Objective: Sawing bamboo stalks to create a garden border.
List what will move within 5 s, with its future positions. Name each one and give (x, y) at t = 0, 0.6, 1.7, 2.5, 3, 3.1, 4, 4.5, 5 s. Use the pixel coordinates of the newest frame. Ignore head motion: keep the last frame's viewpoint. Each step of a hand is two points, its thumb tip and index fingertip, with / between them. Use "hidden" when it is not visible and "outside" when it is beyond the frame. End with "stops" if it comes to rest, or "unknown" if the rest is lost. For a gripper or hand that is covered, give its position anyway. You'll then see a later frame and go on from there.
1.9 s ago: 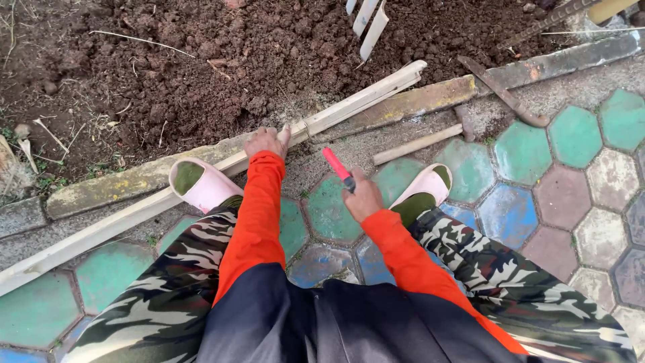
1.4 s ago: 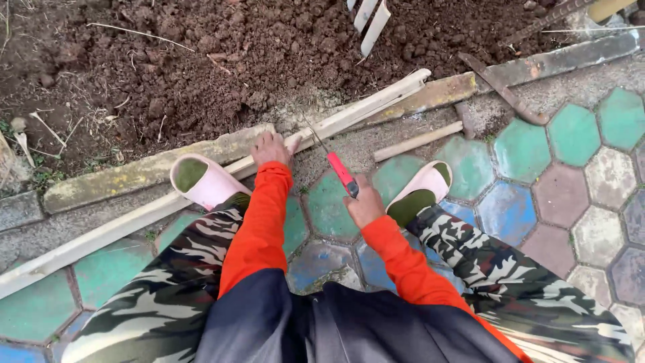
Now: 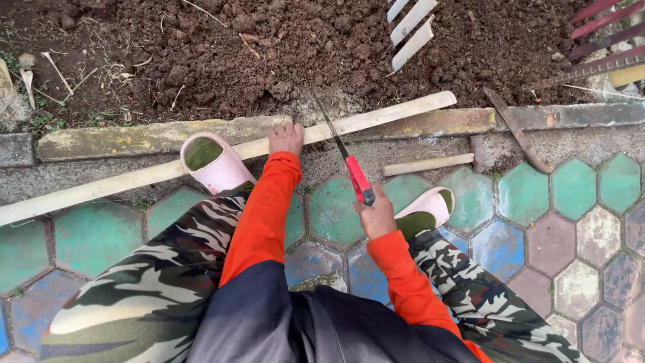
hand saw with red handle: (347, 156) (336, 133) (352, 168) (361, 180) (350, 164) (342, 153) (345, 153) (353, 168) (351, 168)
right hand: (353, 205)/(364, 196) (348, 182)/(357, 175) (362, 214)/(372, 201) (367, 226)/(376, 214) (361, 211)/(371, 202) (357, 203)/(366, 187) (359, 204)/(367, 193) (362, 216)/(371, 207) (361, 215)/(371, 203)

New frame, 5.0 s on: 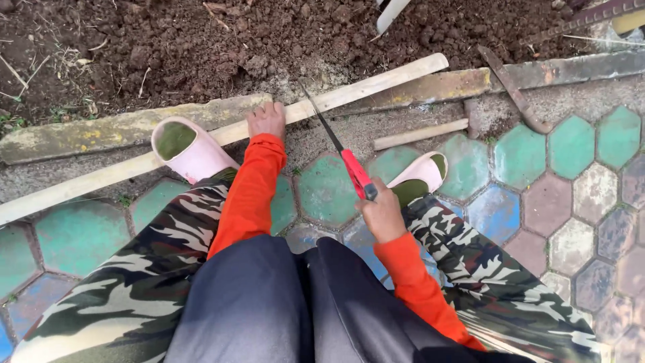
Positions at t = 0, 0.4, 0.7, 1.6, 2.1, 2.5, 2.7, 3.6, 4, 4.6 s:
hand saw with red handle: (342, 150) (337, 142) (342, 150) (342, 155) (337, 147) (341, 154) (345, 161) (352, 166) (352, 167) (342, 153)
left hand: (273, 120)/(273, 115) (273, 116)/(273, 112) (272, 120)/(273, 116) (271, 119)/(272, 114) (271, 125)/(272, 113) (270, 124)/(272, 113) (266, 126)/(268, 113) (268, 123)/(270, 116) (267, 123)/(270, 114) (266, 133)/(270, 118)
right hand: (356, 200)/(365, 186) (351, 191)/(361, 179) (356, 198)/(361, 184) (357, 206)/(368, 192) (351, 203)/(358, 192) (355, 205)/(364, 193) (360, 215)/(366, 205) (365, 218)/(375, 207) (367, 224)/(370, 217) (354, 200)/(365, 187)

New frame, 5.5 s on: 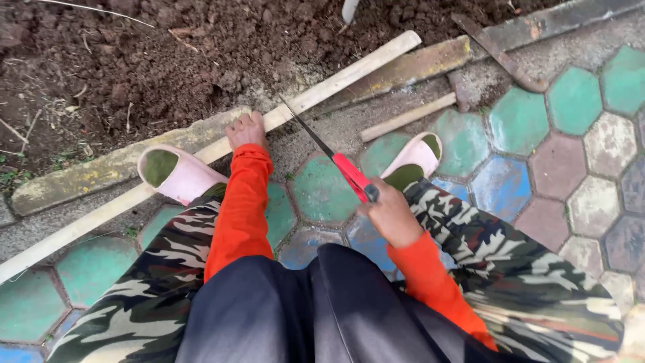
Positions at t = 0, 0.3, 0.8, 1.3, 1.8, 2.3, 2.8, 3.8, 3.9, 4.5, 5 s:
hand saw with red handle: (334, 155) (331, 151) (333, 153) (347, 169) (323, 144) (325, 146) (329, 152) (330, 156) (319, 142) (341, 162) (338, 157)
right hand: (361, 214)/(368, 199) (350, 198)/(359, 182) (361, 213)/(368, 198) (367, 215)/(376, 203) (344, 195)/(352, 180) (346, 194)/(355, 178) (352, 200)/(360, 187) (352, 204)/(360, 192) (346, 193)/(354, 179) (362, 212)/(366, 200) (363, 209)/(369, 194)

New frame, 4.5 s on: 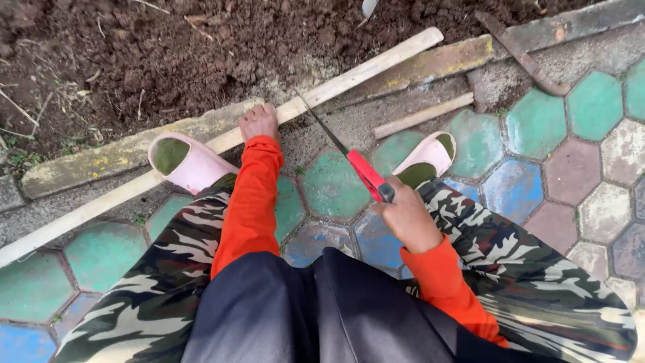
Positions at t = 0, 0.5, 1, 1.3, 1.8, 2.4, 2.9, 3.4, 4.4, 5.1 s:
hand saw with red handle: (349, 153) (346, 148) (324, 130) (344, 146) (345, 150) (350, 151) (346, 157) (344, 151) (326, 127) (350, 149)
left hand: (267, 131)/(265, 114) (268, 129)/(264, 113) (268, 128)/(264, 111) (270, 128)/(268, 112) (266, 118)/(266, 105) (282, 131)/(279, 115) (280, 124)/(268, 103) (286, 127)/(268, 108) (281, 121)/(267, 103) (282, 123)/(268, 104)
right hand: (368, 205)/(373, 193) (370, 202)/(377, 188) (353, 182)/(358, 168) (363, 196)/(375, 184) (362, 199)/(375, 178) (366, 204)/(379, 184) (361, 206)/(371, 189) (364, 199)/(375, 182) (355, 177)/(362, 166) (369, 198)/(377, 185)

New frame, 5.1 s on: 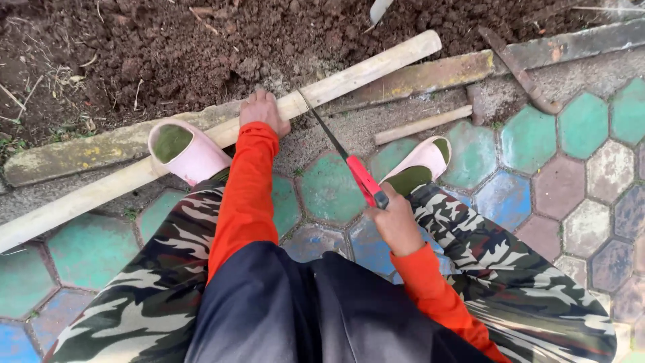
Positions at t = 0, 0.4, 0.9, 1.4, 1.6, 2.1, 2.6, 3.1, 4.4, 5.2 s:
hand saw with red handle: (348, 158) (345, 161) (333, 141) (322, 123) (349, 155) (348, 155) (336, 138) (324, 125) (319, 118) (322, 116)
right hand: (364, 207)/(372, 195) (359, 208)/(367, 195) (351, 191)/(359, 180) (345, 178)/(351, 167) (363, 205)/(367, 189) (362, 202)/(369, 189) (355, 191)/(361, 179) (346, 177)/(353, 165) (342, 171)/(347, 161) (345, 170)/(350, 159)

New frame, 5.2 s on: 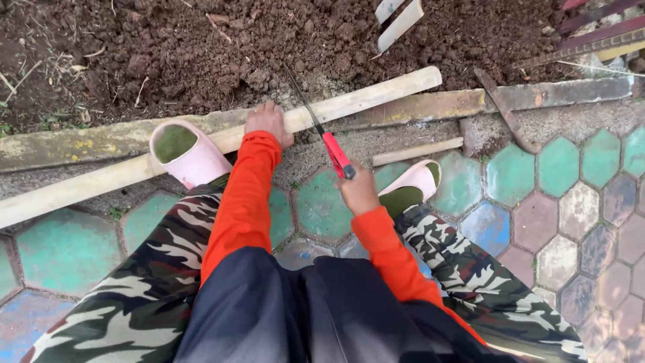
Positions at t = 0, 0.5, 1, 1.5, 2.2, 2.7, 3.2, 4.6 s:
hand saw with red handle: (324, 133) (325, 138) (322, 135) (336, 160) (315, 125) (318, 131) (329, 147) (340, 170)
right hand: (341, 186)/(346, 176) (339, 189)/(345, 177) (342, 191)/(348, 181) (346, 204)/(356, 194) (329, 177)/(335, 167) (335, 185)/(343, 174) (344, 194)/(350, 184) (354, 219)/(360, 205)

